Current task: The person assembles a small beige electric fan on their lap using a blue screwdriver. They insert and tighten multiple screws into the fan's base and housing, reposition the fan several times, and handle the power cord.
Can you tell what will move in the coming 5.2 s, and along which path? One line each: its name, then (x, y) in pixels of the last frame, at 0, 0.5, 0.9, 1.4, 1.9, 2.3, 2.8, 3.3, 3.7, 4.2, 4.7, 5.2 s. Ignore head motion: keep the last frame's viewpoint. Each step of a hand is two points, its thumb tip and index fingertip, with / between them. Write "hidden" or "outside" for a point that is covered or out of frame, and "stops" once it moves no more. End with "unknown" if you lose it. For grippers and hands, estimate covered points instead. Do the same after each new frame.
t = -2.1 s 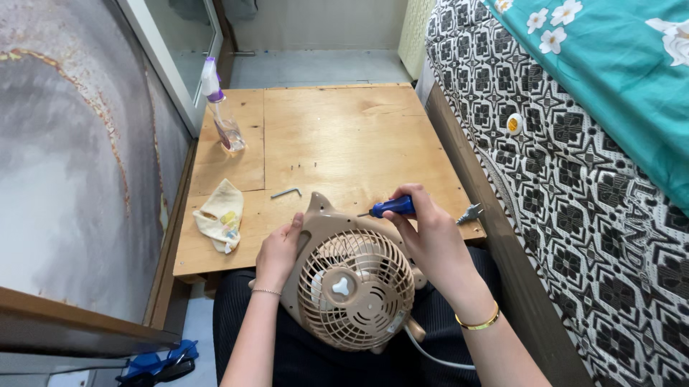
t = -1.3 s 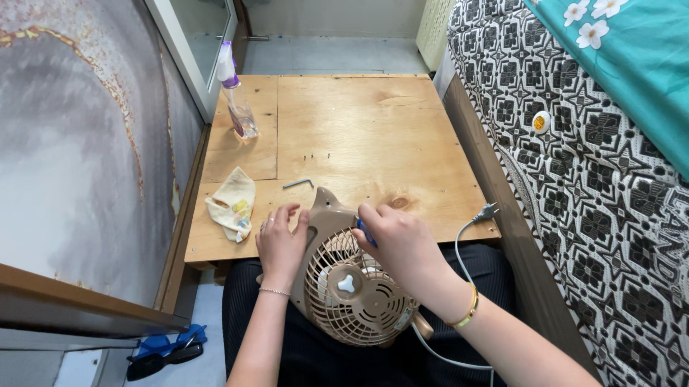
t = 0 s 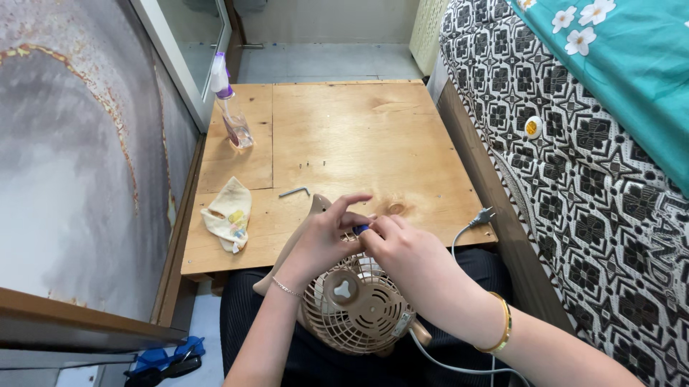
small beige electric fan: (348, 284) (348, 284) (350, 285) (350, 286) (349, 292) (351, 290) (352, 295) (353, 297) (349, 281) (366, 281) (377, 226) (371, 219)
blue-handled screwdriver: (361, 229) (373, 231) (367, 237) (368, 236) (360, 229) (361, 233) (361, 236) hidden hidden hidden (330, 176) (322, 173)
left hand: (367, 244)/(369, 197) (371, 246)/(370, 218) (366, 252)/(371, 220) (367, 245)/(353, 211) (370, 246)/(368, 219) (374, 244)/(360, 203) (368, 242)/(370, 219) (351, 251)/(360, 218) (328, 201)/(321, 206) (320, 198)/(325, 209) (299, 194)/(305, 199) (299, 205)/(276, 201)
right hand: (393, 262)/(376, 241) (353, 236)/(383, 229) (363, 251)/(379, 235) (374, 252)/(369, 218) (356, 235)/(381, 234) (390, 252)/(382, 230) (354, 241)/(382, 250) (376, 252)/(379, 238) (360, 254)/(371, 230) (377, 232)/(372, 223) (340, 168)/(342, 167) (327, 174)/(331, 166)

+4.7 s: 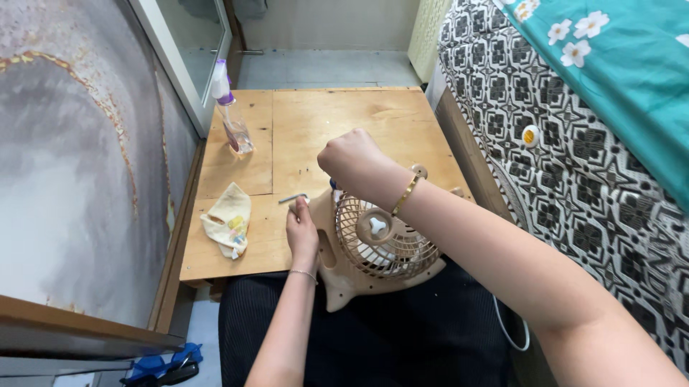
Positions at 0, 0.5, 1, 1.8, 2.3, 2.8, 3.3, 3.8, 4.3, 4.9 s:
small beige electric fan: (379, 233) (373, 226) (370, 214) (374, 218) (373, 219) (374, 223) (372, 221) (375, 222) (376, 222) (378, 227)
blue-handled screwdriver: (334, 184) (324, 180) (319, 183) (322, 185) (319, 177) (315, 185) (317, 182) (318, 187) (322, 185) (327, 184)
left hand: (301, 200)/(306, 206) (301, 211)/(278, 207) (328, 185)/(314, 180) (331, 188)/(316, 179) (321, 185)/(319, 177) (326, 186)/(320, 183) (332, 187)/(317, 176) (327, 191)/(320, 177) (301, 221)/(287, 215) (309, 207)/(302, 216)
right hand: (343, 176)/(346, 174) (330, 181)/(334, 173) (316, 177)/(319, 168) (322, 174)/(319, 166) (321, 166)/(324, 165) (308, 178)/(318, 160) (306, 169)/(326, 164) (325, 180)/(315, 171) (328, 183)/(323, 180) (339, 176)/(333, 169)

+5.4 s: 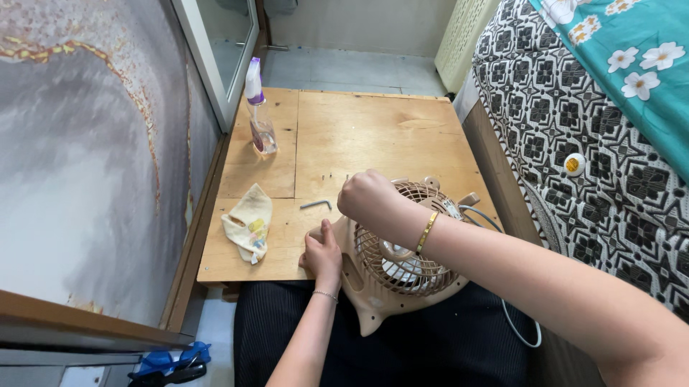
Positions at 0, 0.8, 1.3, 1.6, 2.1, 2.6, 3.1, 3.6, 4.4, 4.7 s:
small beige electric fan: (395, 245) (397, 246) (398, 245) (398, 245) (398, 243) (400, 244) (401, 245) (403, 231) (403, 226) (401, 232)
blue-handled screwdriver: hidden hidden hidden hidden hidden (336, 171) (319, 166) (330, 149) (320, 152) (319, 133)
left hand: (328, 221)/(325, 234) (342, 225)/(327, 237) (346, 224)/(327, 233) (345, 225)/(327, 233) (345, 225)/(326, 231) (346, 224)/(327, 229) (346, 222)/(329, 228) (345, 193)/(317, 196) (340, 200)/(327, 200) (341, 203)/(330, 204)
right hand: (363, 206)/(363, 205) (367, 207)/(369, 202) (349, 213)/(367, 199) (361, 208)/(368, 204) (368, 214)/(369, 212) (347, 173)/(346, 160) (329, 171)/(335, 163) (341, 161)/(339, 158) (330, 167)/(332, 164) (329, 146)/(329, 144)

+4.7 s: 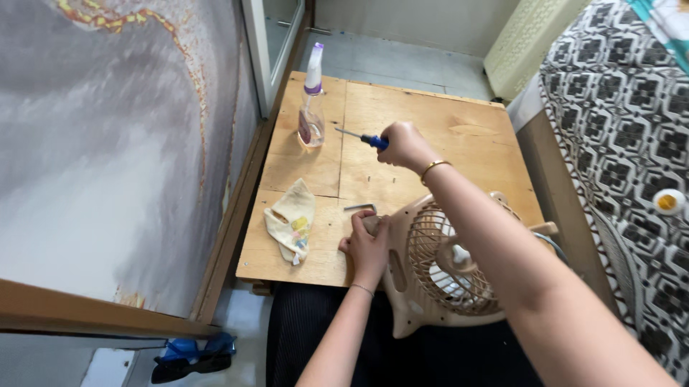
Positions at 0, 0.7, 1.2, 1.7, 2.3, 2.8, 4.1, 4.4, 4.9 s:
blue-handled screwdriver: (374, 141) (473, 324) (459, 329) (455, 331) (454, 328) (450, 328) (473, 314) (503, 323) (471, 317)
left hand: (389, 220)/(374, 218) (386, 218)/(364, 221) (386, 218)/(364, 225) (385, 218)/(364, 225) (386, 219)/(365, 224) (385, 218)/(367, 223) (400, 287)/(391, 278) (398, 292)/(387, 272) (399, 292)/(382, 272)
right hand: (382, 156)/(382, 154) (468, 348)/(466, 336) (453, 342)/(459, 327) (450, 341)/(457, 329) (449, 336)/(456, 325) (444, 332)/(451, 322) (468, 327)/(480, 312) (522, 346)/(510, 317) (496, 326)/(492, 321)

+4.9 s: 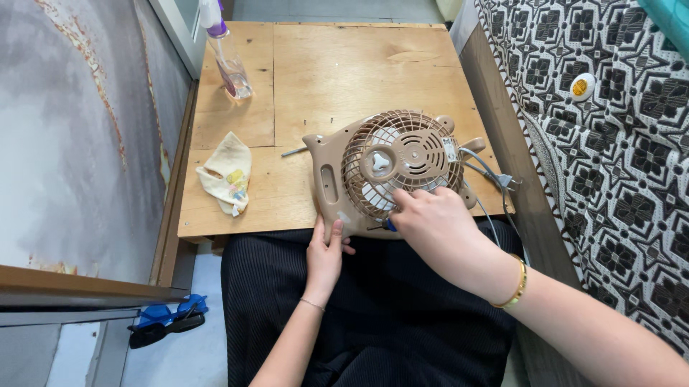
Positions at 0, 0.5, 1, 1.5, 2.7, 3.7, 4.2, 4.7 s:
small beige electric fan: (388, 174) (395, 168) (395, 169) (398, 167) (400, 175) (405, 177) (399, 178) (398, 177)
left hand: (341, 221)/(327, 207) (348, 219)/(319, 203) (387, 228)/(379, 218) (388, 239)/(388, 219) (384, 226)/(381, 192) (386, 231)/(381, 186) (386, 231)/(378, 205) (380, 234)/(383, 210)
right hand: (412, 228)/(409, 225) (387, 229)/(385, 222) (383, 222)/(375, 197) (391, 220)/(392, 209) (389, 227)/(392, 210) (393, 236)/(388, 215) (370, 212)/(383, 207) (384, 227)/(388, 213)

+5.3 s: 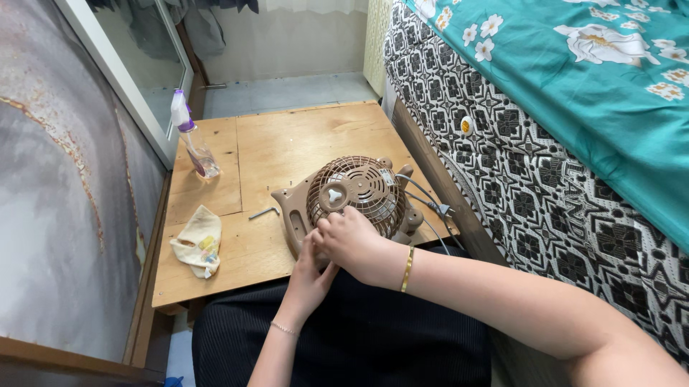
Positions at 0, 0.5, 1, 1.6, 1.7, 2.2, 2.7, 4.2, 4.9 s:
left hand: (335, 263)/(320, 231) (312, 264)/(304, 261) (324, 260)/(336, 274) (325, 261)/(338, 281) (324, 259)/(337, 279) (318, 260)/(333, 279) stops
right hand: (344, 256)/(328, 233) (342, 248)/(341, 243) (357, 248)/(352, 239) (356, 240)/(353, 232) (353, 245)/(348, 223) (370, 249)/(366, 244) (357, 243)/(355, 236) (359, 245)/(356, 244) (356, 238)/(357, 232)

